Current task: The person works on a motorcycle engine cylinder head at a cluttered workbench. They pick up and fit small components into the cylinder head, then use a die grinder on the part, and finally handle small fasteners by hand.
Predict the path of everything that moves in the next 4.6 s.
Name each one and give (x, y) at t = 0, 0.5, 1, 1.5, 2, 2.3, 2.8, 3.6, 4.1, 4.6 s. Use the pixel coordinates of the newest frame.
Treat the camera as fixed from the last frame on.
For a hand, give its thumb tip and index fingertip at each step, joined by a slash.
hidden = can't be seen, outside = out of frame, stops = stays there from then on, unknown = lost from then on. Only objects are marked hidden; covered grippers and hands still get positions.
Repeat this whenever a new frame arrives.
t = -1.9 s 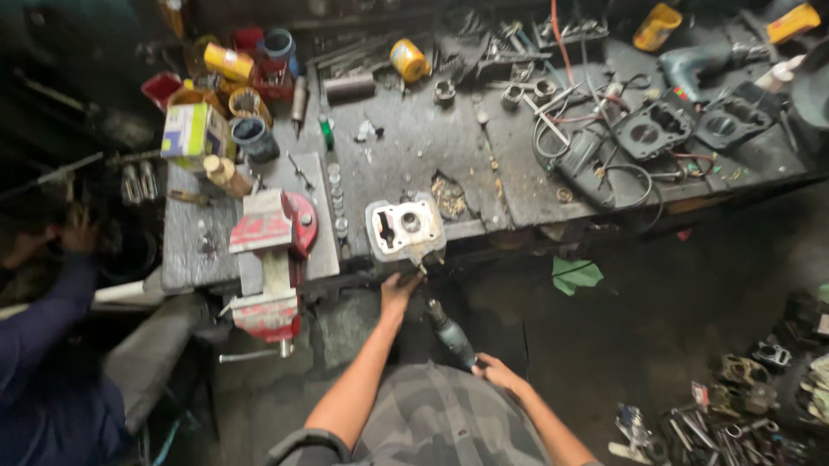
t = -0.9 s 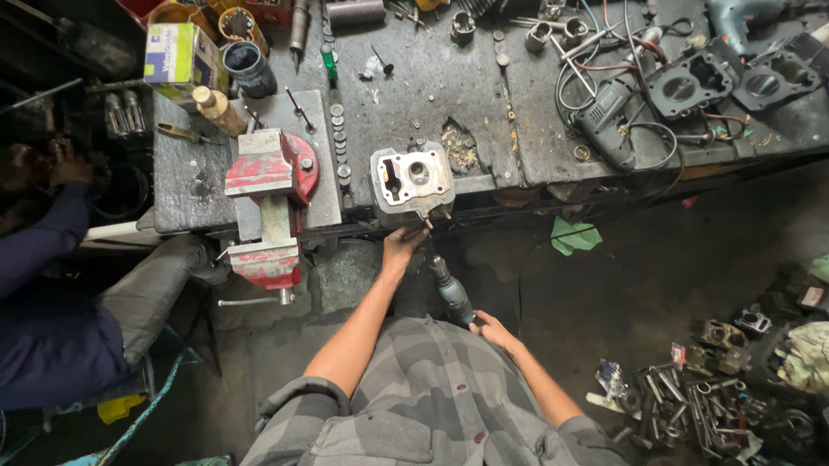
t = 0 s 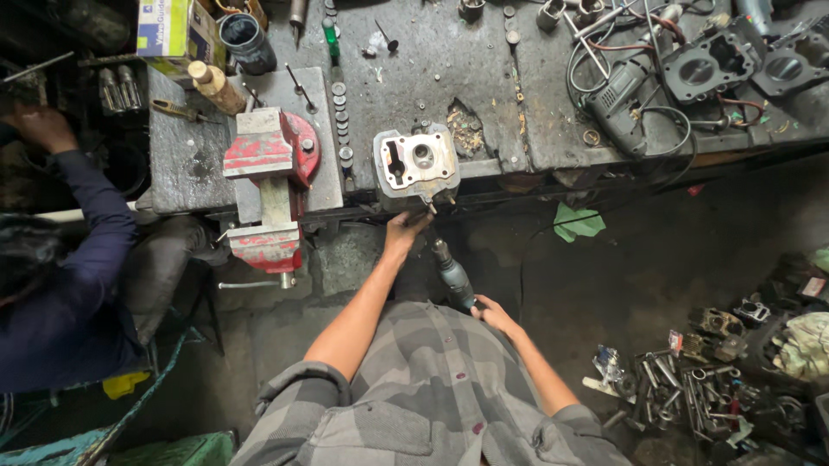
teal-gray electric drill: (456, 276) (454, 276) (456, 277) (454, 277) (456, 278) (456, 280) (458, 280) (459, 289) (465, 291) (469, 300)
left hand: (437, 209)/(435, 201) (435, 209)/(432, 197) (436, 208)/(433, 197) (437, 211)/(432, 199) (436, 209)/(432, 198) (436, 209)/(432, 197) (436, 210)/(432, 198) (461, 238)/(454, 218) (460, 235)/(457, 223) (455, 240)/(452, 230)
right hand: (457, 302)/(457, 283) (458, 302)/(457, 285) (459, 303)/(458, 285) (459, 303)/(458, 286) (458, 303)/(458, 285) (462, 306)/(462, 288) (462, 307)/(464, 289) (465, 313)/(462, 299) (475, 318)/(469, 305) (484, 326)/(475, 313)

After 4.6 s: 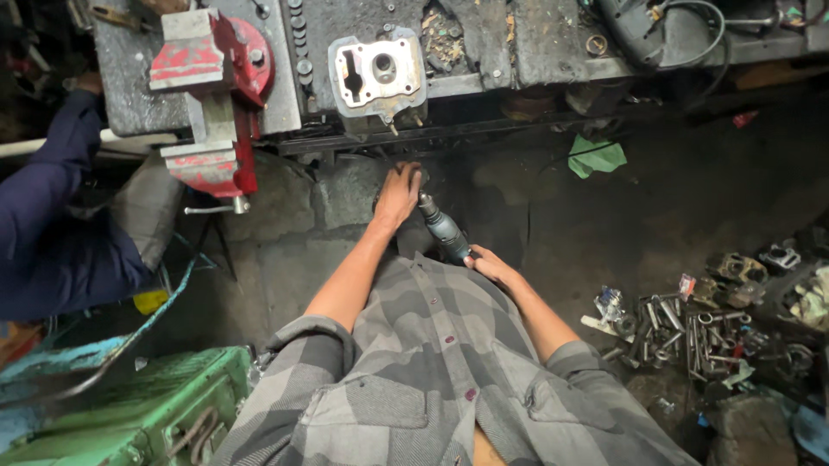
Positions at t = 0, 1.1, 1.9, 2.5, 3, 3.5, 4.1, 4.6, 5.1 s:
teal-gray electric drill: (446, 232) (449, 229) (459, 216) (465, 202) (467, 205) (458, 205) (457, 185) (489, 41) outside
thin dark metal rod: hidden hidden (450, 120) (425, 102) (484, 79) (493, 89) (395, 30) (277, 163) (352, 154)
left hand: (424, 165)/(423, 154) (436, 171)/(430, 149) (472, 150)/(477, 123) (476, 131)/(460, 98) (502, 134)/(496, 93) (493, 130)/(500, 109) (416, 79)/(423, 67) (294, 190)/(278, 158) (342, 170)/(344, 156)
right hand: (459, 258)/(453, 245) (456, 240)/(459, 226) (463, 237)/(458, 219) (483, 198)/(465, 193) (465, 221)/(467, 211) (457, 230)/(463, 202) (445, 233)/(452, 214) (482, 92)/(484, 91) (430, 42)/(423, 25)

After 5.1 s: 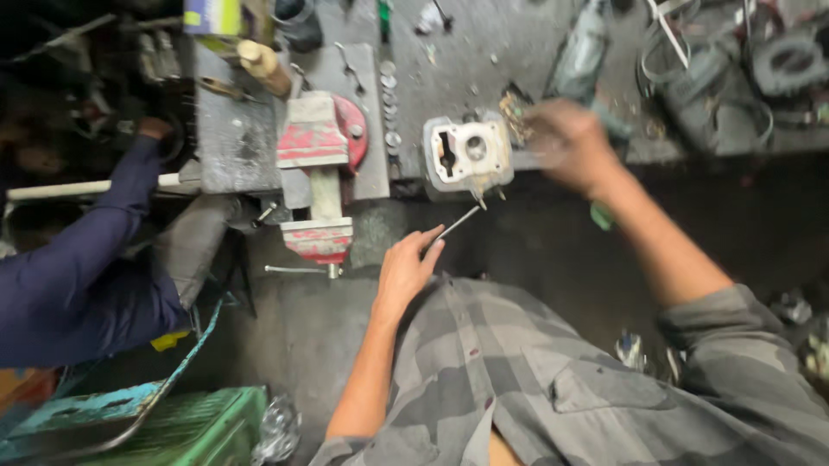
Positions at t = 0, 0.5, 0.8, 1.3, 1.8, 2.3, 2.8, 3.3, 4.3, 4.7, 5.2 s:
thin dark metal rod: (449, 229) (490, 249) (481, 213) hidden hidden hidden (565, 320) (691, 315) outside outside outside
left hand: (441, 244)/(440, 229) (465, 208)/(463, 188) (470, 205)/(482, 153) (466, 203)/(479, 154) (464, 198)/(478, 153) (459, 200)/(476, 159) (468, 197)/(478, 150) (702, 333)/(705, 293) outside outside outside
right hand: (538, 140)/(534, 126) (493, 249)/(484, 243) (474, 203)/(470, 197) (472, 195)/(464, 184) (456, 209)/(464, 194) (457, 201)/(460, 187) (560, 305)/(564, 296) (693, 314)/(699, 307) outside outside outside

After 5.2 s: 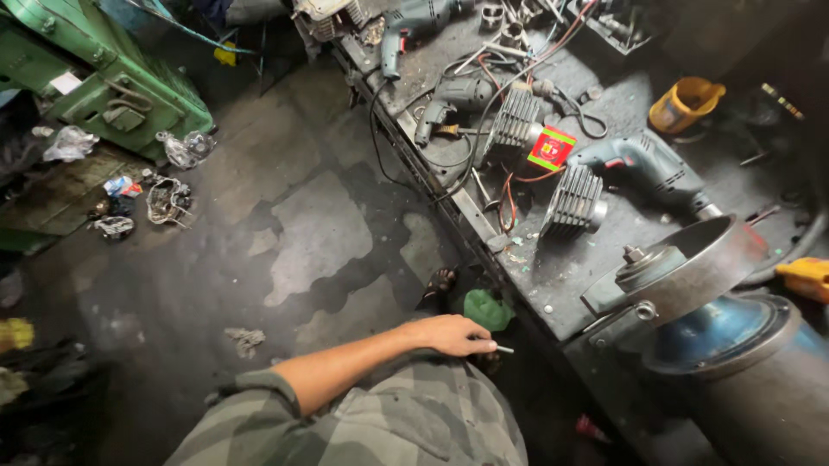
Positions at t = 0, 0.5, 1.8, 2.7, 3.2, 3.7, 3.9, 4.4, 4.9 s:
thin dark metal rod: (496, 347) (491, 352) (502, 278) (449, 293) (426, 271) (400, 281) (369, 308) (257, 391) (140, 411)
left hand: (493, 349)/(489, 347) (486, 355)/(484, 354) (508, 286)/(509, 285) (453, 299)/(461, 293) (425, 278)/(432, 274) (416, 290)/(414, 272) (382, 312)/(380, 298) (264, 386)/(253, 379) (156, 395)/(149, 394)
right hand: (595, 425)/(603, 428) (591, 429)/(592, 430) (518, 318)/(517, 316) (466, 299)/(462, 284) (437, 279)/(433, 268) (408, 286)/(401, 281) (372, 317)/(368, 303) (256, 357)/(250, 372) (113, 387)/(124, 386)

